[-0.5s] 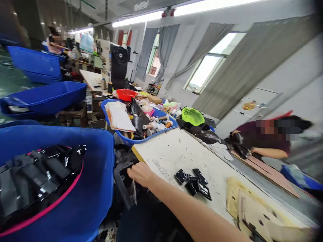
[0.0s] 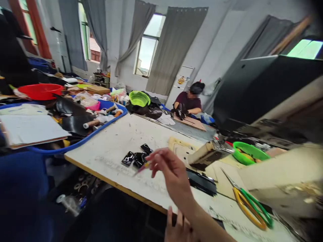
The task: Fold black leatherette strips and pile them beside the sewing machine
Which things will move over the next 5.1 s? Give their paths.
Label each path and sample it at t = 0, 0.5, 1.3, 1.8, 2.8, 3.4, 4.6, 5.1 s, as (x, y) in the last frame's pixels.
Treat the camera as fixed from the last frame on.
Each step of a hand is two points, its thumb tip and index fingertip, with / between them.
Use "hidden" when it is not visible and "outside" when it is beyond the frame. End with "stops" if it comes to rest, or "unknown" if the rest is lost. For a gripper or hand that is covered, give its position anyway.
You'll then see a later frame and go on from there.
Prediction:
thin translucent marking pen: (146, 165) (227, 228) outside (276, 236) (221, 209) stops
left hand: (200, 233)/(199, 219) (198, 235)/(197, 226) (195, 232)/(194, 237) (192, 230)/(194, 238) (193, 233)/(194, 236) stops
right hand: (156, 156)/(151, 159) (229, 219)/(220, 223) (208, 235)/(202, 238) (238, 221)/(235, 220) (210, 206)/(206, 207) stops

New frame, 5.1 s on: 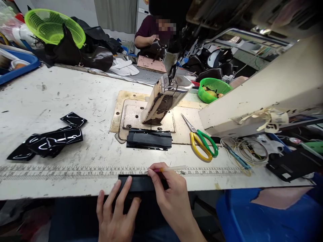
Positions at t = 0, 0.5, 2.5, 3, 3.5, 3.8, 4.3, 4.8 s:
black leatherette strip: (143, 184) (144, 184) hidden hidden (143, 180) (146, 185) (149, 184) (150, 184)
thin translucent marking pen: (166, 169) (183, 197) hidden hidden hidden hidden hidden hidden
right hand: (153, 171)/(148, 173) (160, 192)/(155, 193) outside unknown

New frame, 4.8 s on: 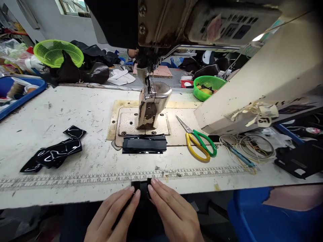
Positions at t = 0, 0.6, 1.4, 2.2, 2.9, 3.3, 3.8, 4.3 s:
black leatherette strip: (143, 188) (142, 189) (141, 190) (141, 190) (113, 175) (74, 133) stops
black leatherette strip: (145, 144) (145, 144) (145, 144) (145, 144) (145, 144) (143, 144) (151, 139) (142, 191)
left hand: (124, 210)/(140, 194) (129, 212)/(140, 195) (130, 213)/(140, 194) (127, 203)/(136, 192) (73, 220)/(99, 193) (122, 155)/(124, 140) (141, 145)/(144, 144) (121, 195)/(114, 174)
right hand: (159, 201)/(147, 188) (158, 204)/(144, 191) (156, 203)/(143, 192) (159, 202)/(143, 192) (151, 205)/(138, 200) (155, 152)/(151, 132) (160, 147)/(159, 148) (158, 187)/(158, 183)

